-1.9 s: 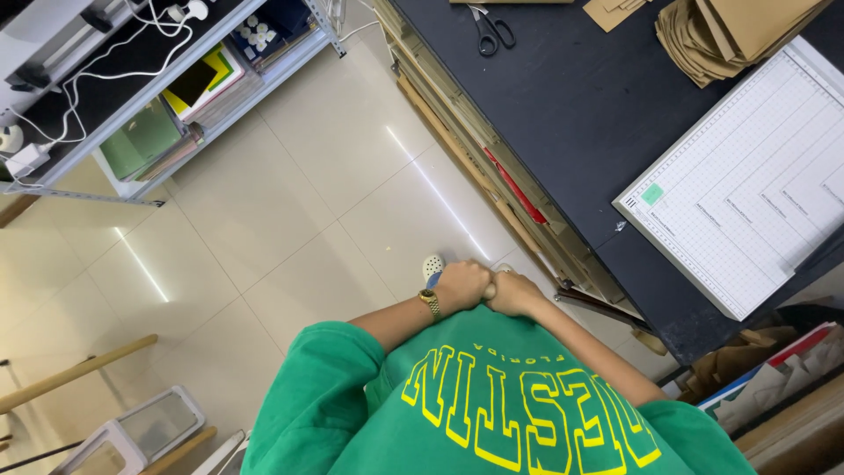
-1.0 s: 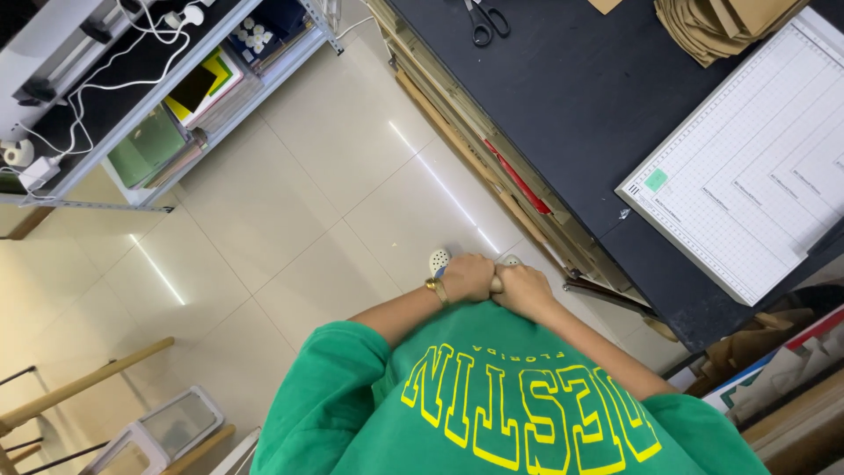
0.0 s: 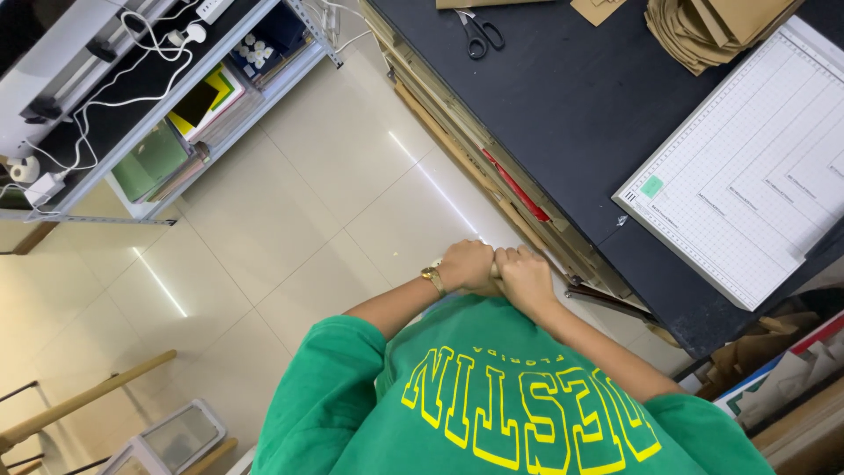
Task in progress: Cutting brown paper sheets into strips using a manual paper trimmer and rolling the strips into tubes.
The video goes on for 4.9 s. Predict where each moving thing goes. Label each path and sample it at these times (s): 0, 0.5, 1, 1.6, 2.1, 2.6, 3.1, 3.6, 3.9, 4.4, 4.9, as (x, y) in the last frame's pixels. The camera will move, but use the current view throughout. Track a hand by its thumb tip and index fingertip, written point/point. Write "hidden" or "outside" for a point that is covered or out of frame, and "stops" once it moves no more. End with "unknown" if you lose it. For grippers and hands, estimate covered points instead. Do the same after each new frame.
bunch of long brown paper strips: (496, 269) (498, 276) (505, 279) (499, 283) (500, 275) (514, 262) (512, 254) (519, 243) (538, 234) (525, 225) (540, 230)
left hand: (493, 284)/(483, 273) (490, 288)/(488, 278) (500, 283)/(494, 276) (479, 295)/(485, 286) (488, 288)/(490, 277) (498, 280)/(497, 272) (501, 278)/(498, 265) (501, 259)/(506, 251) (515, 228)/(520, 224) (515, 253)/(517, 244) (525, 232)/(529, 224)
right hand: (499, 274)/(503, 267) (500, 289)/(505, 275) (504, 291)/(510, 277) (499, 298)/(507, 284) (500, 289)/(507, 273) (520, 269)/(522, 260) (515, 276)/(525, 250) (533, 253)/(538, 245) (542, 251)/(549, 239) (537, 214)/(543, 219) (550, 247)/(549, 239)

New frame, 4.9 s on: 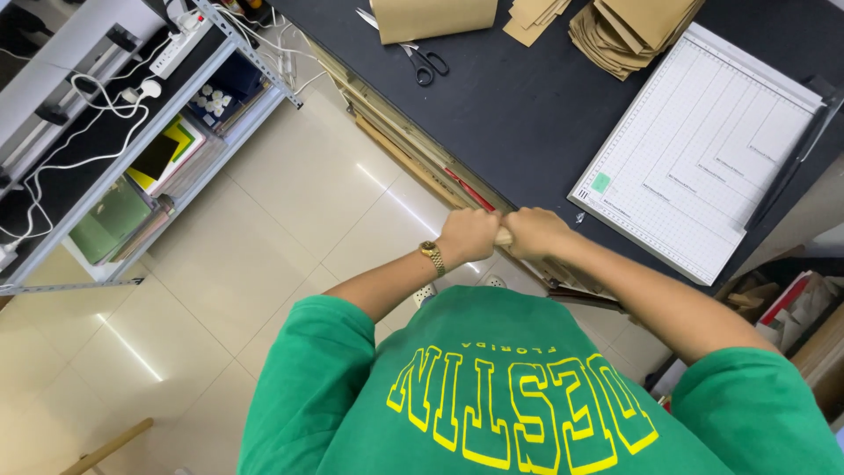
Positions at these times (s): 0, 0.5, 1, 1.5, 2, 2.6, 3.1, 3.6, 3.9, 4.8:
bunch of long brown paper strips: (504, 235) (524, 241) (534, 211) (531, 144) (495, 104) (461, 95) (465, 94) (511, 79) (514, 24) (497, 4)
left hand: (490, 239)/(493, 231) (531, 227)/(530, 228) (517, 233)/(517, 226) (525, 123)/(541, 117) (543, 9)/(561, 31) (520, 66)/(529, 95) (523, 48)/(539, 79) (517, 23)/outside (514, 59)/outside outside
right hand: (515, 249)/(513, 242) (513, 267)/(517, 258) (548, 210)/(546, 206) (525, 164)/(528, 162) (469, 132)/(474, 112) (453, 89)/(439, 87) (457, 101)/(444, 86) (473, 93)/(495, 65) (470, 57)/(522, 14) (488, 62)/outside

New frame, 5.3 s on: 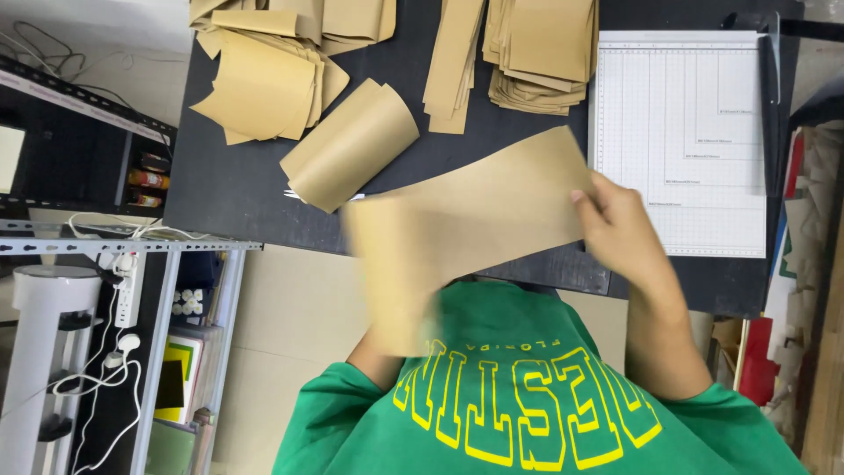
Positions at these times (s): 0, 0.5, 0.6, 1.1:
bunch of long brown paper strips: (468, 222) (588, 190) (596, 201) (585, 214)
left hand: (404, 195)/(451, 196) (399, 199)/(412, 172) (446, 208)/(432, 174) (461, 195)/(468, 196)
right hand: (582, 197)/(567, 181) (727, 207)/(722, 187) (727, 220)/(724, 198) (704, 232)/(720, 217)

